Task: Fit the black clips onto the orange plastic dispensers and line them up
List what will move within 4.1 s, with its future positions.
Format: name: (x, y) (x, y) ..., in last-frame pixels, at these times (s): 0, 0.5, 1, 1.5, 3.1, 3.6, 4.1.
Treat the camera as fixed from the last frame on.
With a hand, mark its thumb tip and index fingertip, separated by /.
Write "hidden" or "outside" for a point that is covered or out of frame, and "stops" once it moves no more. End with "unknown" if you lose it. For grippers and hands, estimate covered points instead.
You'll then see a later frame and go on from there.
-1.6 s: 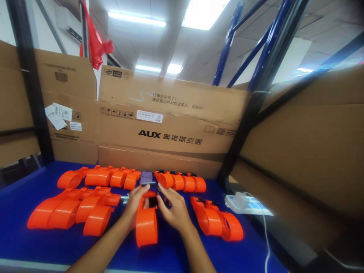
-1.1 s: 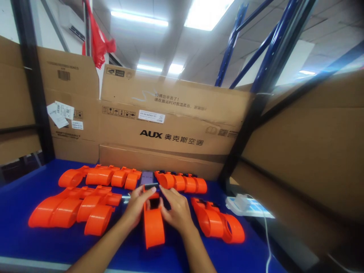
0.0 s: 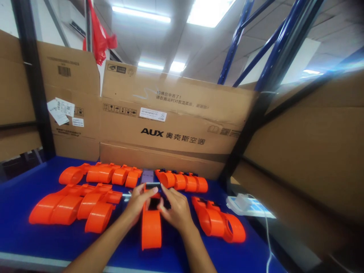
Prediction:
orange plastic tape dispenser: (151, 224) (153, 229) (147, 225) (148, 222) (152, 229) (138, 216) hidden
black clip: (152, 187) (154, 189) (151, 185) (150, 185) (156, 189) (165, 186) (155, 199)
left hand: (157, 188)/(155, 189) (156, 188)/(155, 195) (151, 184)/(153, 187) (150, 183)/(152, 186) (156, 189)/(157, 192) (141, 177)/(144, 187) unknown
right hand: (164, 198)/(160, 183) (162, 198)/(160, 186) (181, 187)/(173, 186) (178, 189)/(175, 185) (166, 193)/(164, 184) (167, 191)/(166, 184) (153, 200)/(151, 195)

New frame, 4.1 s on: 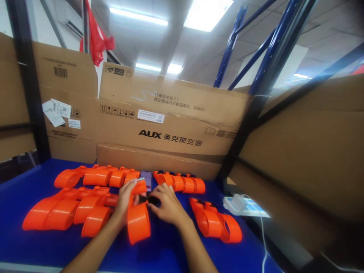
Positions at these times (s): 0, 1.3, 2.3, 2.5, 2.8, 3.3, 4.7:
orange plastic tape dispenser: hidden (145, 227) (121, 207) (122, 210) (130, 211) (154, 203) (187, 206)
right hand: (151, 202)/(149, 196) (163, 188)/(162, 189) (145, 194)/(144, 196) (139, 192)/(137, 194) (147, 184)/(143, 184) (155, 210)/(155, 192) (190, 202)/(193, 200)

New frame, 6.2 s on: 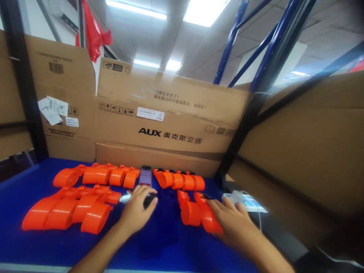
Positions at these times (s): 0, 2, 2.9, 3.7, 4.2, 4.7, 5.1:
orange plastic tape dispenser: (209, 215) hidden (144, 233) (145, 224) (145, 222) (147, 211) (149, 200)
black clip: (206, 197) hidden (170, 213) (154, 185) (151, 183) (151, 177) (152, 171)
right hand: (218, 224)/(206, 203) (145, 166)/(148, 163) (159, 192)/(155, 188) (167, 164)/(163, 167) (188, 187)/(185, 184) (167, 189)/(166, 187) (158, 179)/(159, 186)

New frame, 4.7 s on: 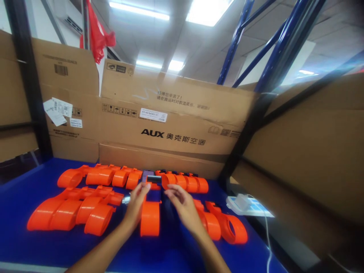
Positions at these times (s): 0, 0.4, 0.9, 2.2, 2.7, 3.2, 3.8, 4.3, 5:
orange plastic tape dispenser: (150, 214) (152, 202) (153, 210) (153, 211) hidden hidden (151, 220) (150, 224) (154, 222)
left hand: (150, 183)/(150, 187) (151, 177)/(152, 181) (154, 180)/(154, 177) (152, 180)/(153, 182) unknown
right hand: (170, 191)/(169, 189) (161, 181)/(162, 188) (163, 190)/(166, 195) (164, 187)/(163, 192) (160, 193)/(158, 188) (158, 202)/(156, 204) (162, 192)/(163, 179) (162, 193)/(161, 179) (162, 194)/(158, 180)

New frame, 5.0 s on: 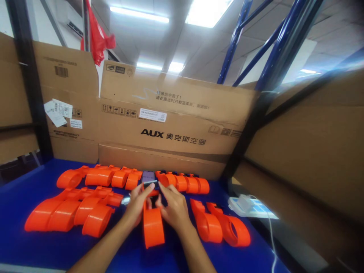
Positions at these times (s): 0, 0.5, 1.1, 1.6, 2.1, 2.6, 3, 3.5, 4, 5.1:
orange plastic tape dispenser: (153, 223) (152, 225) (151, 226) (146, 229) (149, 228) (150, 226) (150, 226) (151, 229) (142, 217) (148, 223)
black clip: (150, 184) (151, 186) (152, 186) (154, 188) (152, 187) (151, 185) (151, 186) (154, 188) (167, 182) hidden
left hand: (154, 184)/(153, 186) (156, 186)/(154, 189) (152, 183)/(153, 190) (152, 184)/(154, 192) (151, 184)/(153, 189) (152, 184)/(153, 189) (152, 185)/(154, 189) (154, 187)/(154, 193) (143, 177)/(145, 188) (150, 182)/(150, 188)
right hand: (162, 195)/(158, 180) (162, 195)/(157, 184) (161, 195)/(159, 184) (168, 192)/(163, 188) (179, 187)/(177, 183) (180, 192)/(178, 193) (177, 189)/(178, 196) (160, 194)/(157, 182) (170, 187)/(169, 179) (168, 187)/(165, 185)

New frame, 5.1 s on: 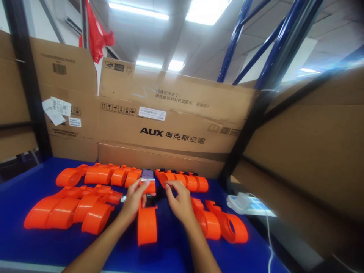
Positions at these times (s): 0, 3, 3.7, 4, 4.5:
orange plastic tape dispenser: (147, 220) (134, 200) (172, 209) (195, 216) (201, 219)
left hand: (149, 180)/(149, 185) (131, 170)/(132, 179) (145, 177)/(148, 177) stops
right hand: (167, 185)/(164, 183) (152, 189)/(148, 173) (171, 229)/(170, 196) (196, 233)/(192, 205) (201, 238)/(195, 209)

